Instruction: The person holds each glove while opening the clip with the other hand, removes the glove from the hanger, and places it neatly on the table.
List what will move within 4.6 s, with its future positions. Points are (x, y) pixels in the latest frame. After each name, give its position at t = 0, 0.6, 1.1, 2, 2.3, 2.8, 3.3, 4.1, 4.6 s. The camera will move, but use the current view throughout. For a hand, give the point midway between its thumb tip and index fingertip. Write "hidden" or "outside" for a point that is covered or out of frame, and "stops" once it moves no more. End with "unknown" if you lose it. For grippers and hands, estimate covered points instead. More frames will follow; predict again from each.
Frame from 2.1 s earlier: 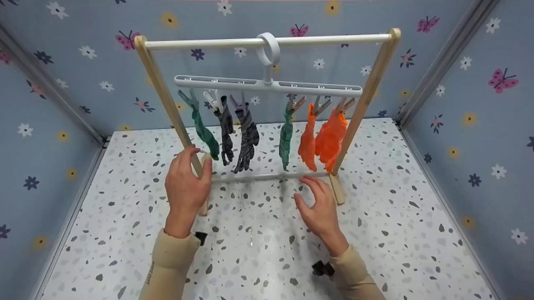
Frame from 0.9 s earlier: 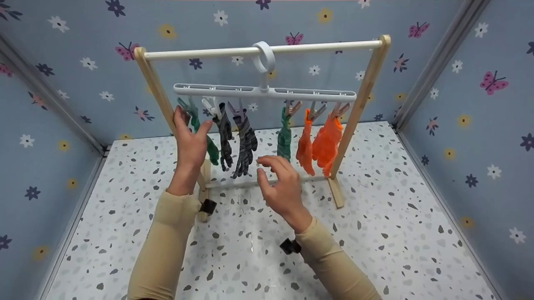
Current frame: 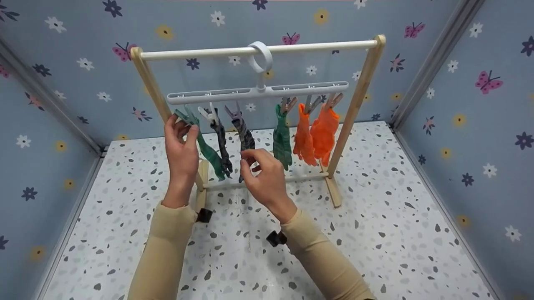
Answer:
green work glove: (209, 153) (207, 159) (197, 156) (196, 168) (198, 169) (198, 171) (200, 174) (212, 179) (225, 187)
left hand: (181, 115) (174, 118) (174, 123) (174, 129) (177, 125) (181, 128) (180, 125) (178, 123) (178, 121)
right hand: (236, 154) (217, 152) (199, 150) (196, 150) (199, 151) (201, 152) (202, 154) (214, 159) (228, 167)

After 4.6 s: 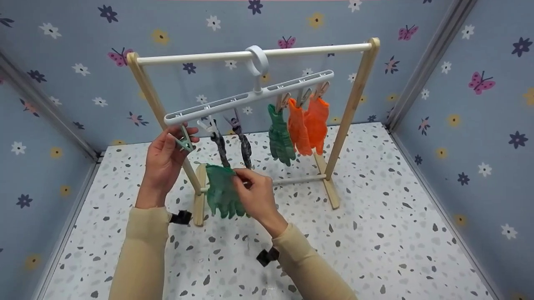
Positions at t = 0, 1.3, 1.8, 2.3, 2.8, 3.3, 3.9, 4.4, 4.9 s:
green work glove: (223, 191) (285, 208) (314, 213) (335, 229) (344, 235) stops
right hand: (226, 171) (292, 181) (326, 186) (342, 197) (346, 204) (350, 204) (352, 197) (345, 193) (329, 193)

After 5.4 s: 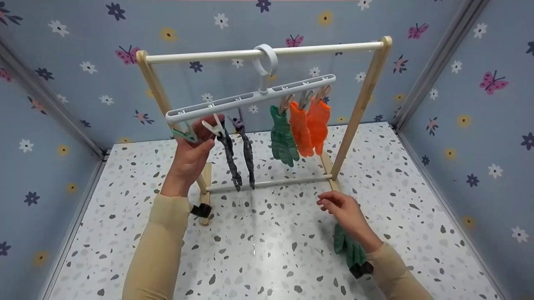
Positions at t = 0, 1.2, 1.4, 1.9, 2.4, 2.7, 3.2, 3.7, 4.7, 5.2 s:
gray striped knit glove: (231, 161) (231, 161) (231, 161) (237, 172) (238, 175) (238, 175) (237, 178) (239, 182) (257, 204) (273, 212)
right hand: (315, 195) (249, 171) (233, 166) (223, 157) (227, 153) (230, 154) (230, 156) (233, 162) (254, 184) (276, 198)

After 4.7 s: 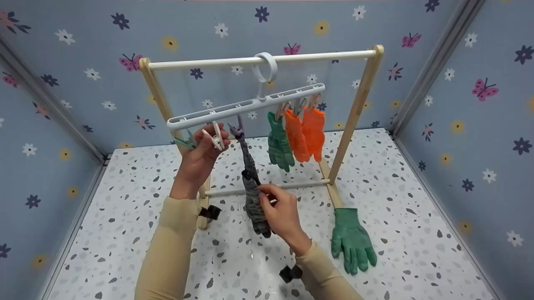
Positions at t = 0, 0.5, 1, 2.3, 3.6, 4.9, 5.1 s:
gray striped knit glove: (255, 205) (270, 212) (291, 228) (317, 235) (311, 221) stops
left hand: (210, 129) (212, 130) (213, 131) (212, 131) (217, 135) (226, 136) (223, 132)
right hand: (252, 187) (274, 201) (297, 208) (335, 208) (319, 199) (266, 167) (260, 162)

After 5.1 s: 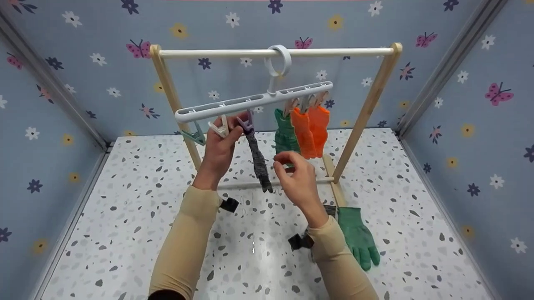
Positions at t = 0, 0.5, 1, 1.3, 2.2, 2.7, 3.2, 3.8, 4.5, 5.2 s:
gray striped knit glove: (259, 163) (259, 165) (255, 163) (254, 164) (255, 167) (266, 174) (278, 185) (285, 200) (289, 217) (290, 231)
left hand: (232, 125) (237, 116) stops
right hand: (268, 157) (249, 145) (247, 147) (247, 148) (252, 155) (263, 161) (277, 173) (283, 186) (289, 200) (289, 212)

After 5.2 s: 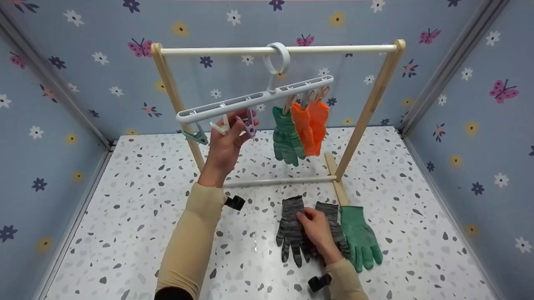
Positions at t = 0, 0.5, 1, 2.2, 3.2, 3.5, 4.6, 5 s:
left hand: (239, 111) (239, 112) (240, 113) (244, 120) (252, 127) (256, 128) (270, 126) (271, 126)
right hand: (291, 210) (294, 209) (298, 207) (308, 188) (300, 141) (292, 122) (284, 98) (287, 98)

